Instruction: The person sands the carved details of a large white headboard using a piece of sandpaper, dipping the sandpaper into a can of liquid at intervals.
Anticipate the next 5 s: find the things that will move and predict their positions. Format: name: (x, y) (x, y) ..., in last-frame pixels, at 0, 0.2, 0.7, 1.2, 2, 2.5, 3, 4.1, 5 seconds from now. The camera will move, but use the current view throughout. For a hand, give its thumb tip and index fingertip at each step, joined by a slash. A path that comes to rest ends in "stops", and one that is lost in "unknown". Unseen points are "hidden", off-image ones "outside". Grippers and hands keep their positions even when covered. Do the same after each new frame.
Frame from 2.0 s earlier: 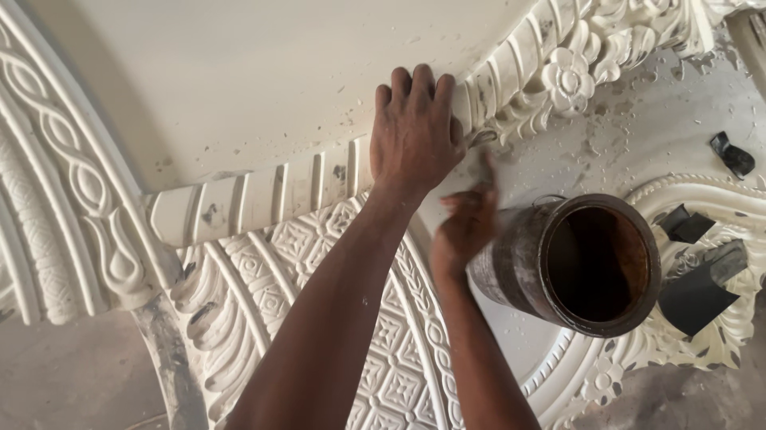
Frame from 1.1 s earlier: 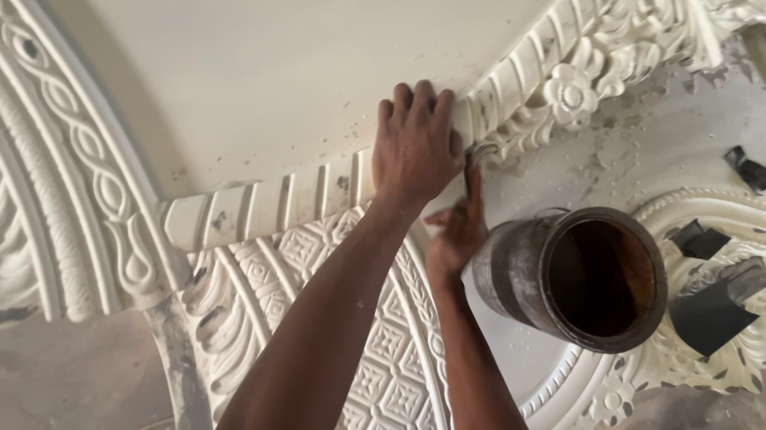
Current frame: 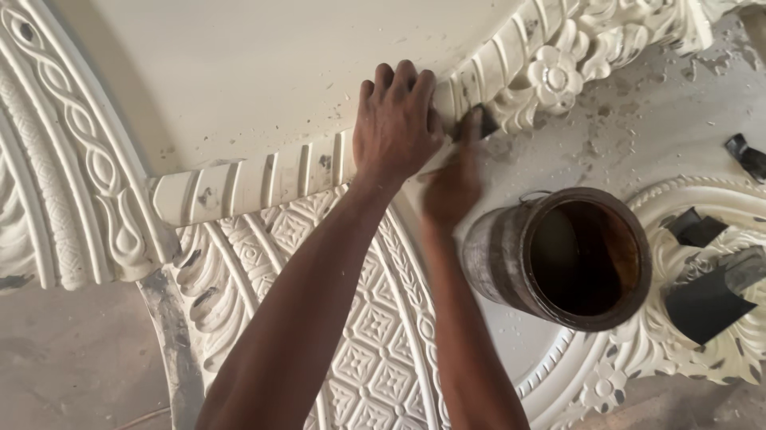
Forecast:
dark metal can: (560, 257) (560, 257) (556, 263) (532, 314) (241, 343) (185, 352) (84, 397) stops
small dark sandpaper piece: (483, 122) (432, 190) (491, 236) (541, 276) (240, 378) (158, 423) (110, 315) (52, 126) (59, 107)
left hand: (426, 109)/(424, 92) (429, 102)/(428, 87) (529, 265)/(509, 206) (504, 301)/(516, 247) (207, 306)/(233, 245) (182, 304)/(213, 263) (45, 300)/(107, 280) (144, 51)/(148, 45) (146, 73)/(144, 78)
right hand: (461, 166)/(483, 132) (451, 205)/(455, 169) (530, 261)/(531, 253) (535, 286)/(539, 273) (231, 377)/(234, 325) outside/(176, 391) (95, 323)/(135, 295) (56, 110)/(61, 99) (67, 96)/(70, 86)

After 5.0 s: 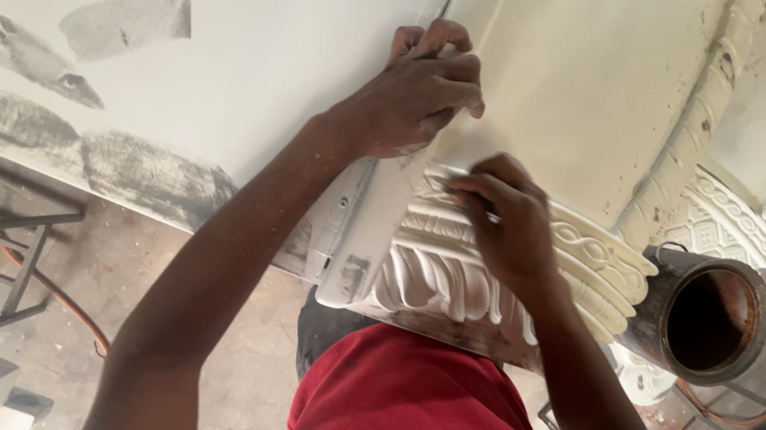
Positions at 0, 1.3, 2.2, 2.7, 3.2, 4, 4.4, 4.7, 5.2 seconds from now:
small dark sandpaper piece: (483, 205) (461, 193) (466, 197) (556, 205) (472, 207) (489, 211) (488, 212) (488, 210) (470, 197)
left hand: (458, 110)/(470, 116) (471, 111)/(477, 110) (462, 112)/(471, 111) (464, 117)/(481, 118) (489, 150)/(502, 128) (494, 149)/(496, 137) (494, 149)/(496, 137) (493, 147)/(495, 135) (488, 141)/(490, 127)
right hand: (457, 193)/(452, 184) (436, 205)/(439, 201) (453, 203)/(455, 195) (525, 200)/(533, 189) (482, 211)/(483, 199) (486, 217)/(492, 207) (491, 212)/(489, 205) (495, 210)/(487, 201) (486, 207)/(477, 197)

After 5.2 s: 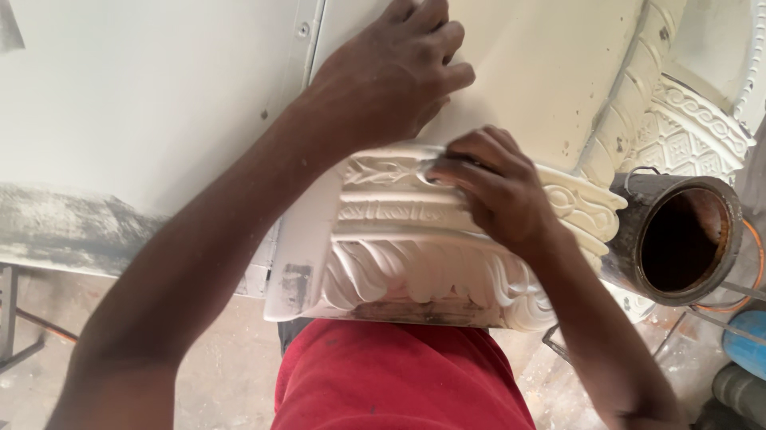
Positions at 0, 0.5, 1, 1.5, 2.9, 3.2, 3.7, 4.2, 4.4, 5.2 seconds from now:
small dark sandpaper piece: (438, 170) (478, 178) (445, 177) (453, 184) (482, 172) (472, 164) (499, 187) (494, 189) (471, 181) (480, 166)
left hand: (445, 98)/(445, 80) (453, 94)/(453, 80) (454, 104)/(456, 84) (446, 106)/(444, 91) (440, 94)/(438, 81) (447, 92)/(447, 76) (443, 100)/(441, 85) (437, 101)/(440, 87) (434, 102)/(438, 84) (434, 126)/(462, 126)
right hand: (461, 176)/(444, 169) (464, 190)/(459, 176) (451, 188)/(447, 180) (469, 178)/(446, 174) (462, 189)/(457, 181) (473, 171)/(464, 172) (496, 186)/(491, 179) (490, 192)/(485, 184) (476, 193)/(468, 187) (491, 174)/(485, 163)

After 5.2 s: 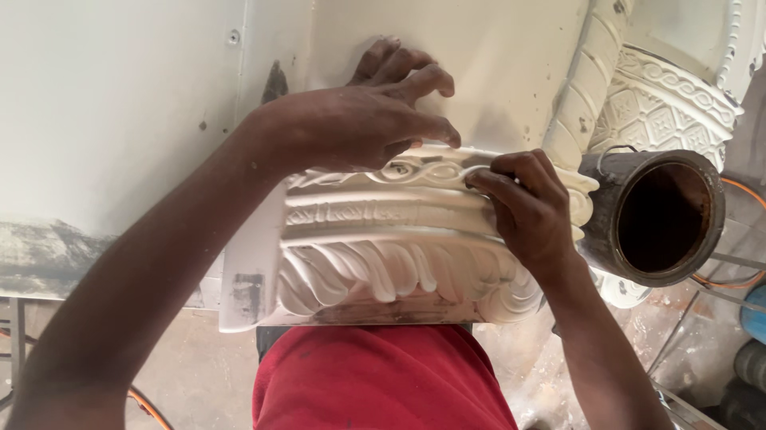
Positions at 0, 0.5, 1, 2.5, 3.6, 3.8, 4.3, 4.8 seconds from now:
small dark sandpaper piece: (475, 179) (506, 169) (543, 153) (559, 152) (564, 137) (586, 147) (598, 147) (583, 134)
left hand: (421, 152)/(448, 146) (423, 155)/(440, 138) (452, 134)/(460, 132) (501, 131)/(514, 101) (516, 117)/(528, 83) (516, 115)/(526, 83) (517, 109)/(524, 78) (523, 113)/(529, 78)
right hand: (489, 185)/(480, 176) (515, 174)/(502, 164) (547, 167)/(532, 159) (560, 152)/(558, 147) (576, 148)/(573, 135) (586, 146)/(585, 136) (605, 149)/(598, 141) (596, 140)/(593, 129)

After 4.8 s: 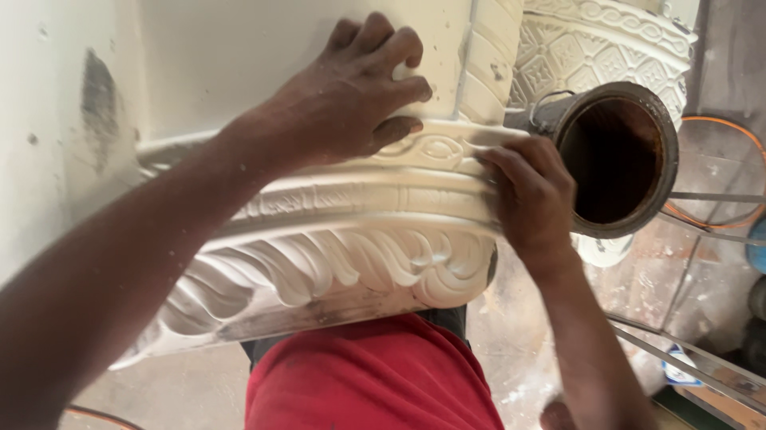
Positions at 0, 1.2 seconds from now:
left hand: (416, 137)/(419, 101) (281, 136)/(280, 102)
right hand: (499, 162)/(492, 151) (600, 226)/(598, 197)

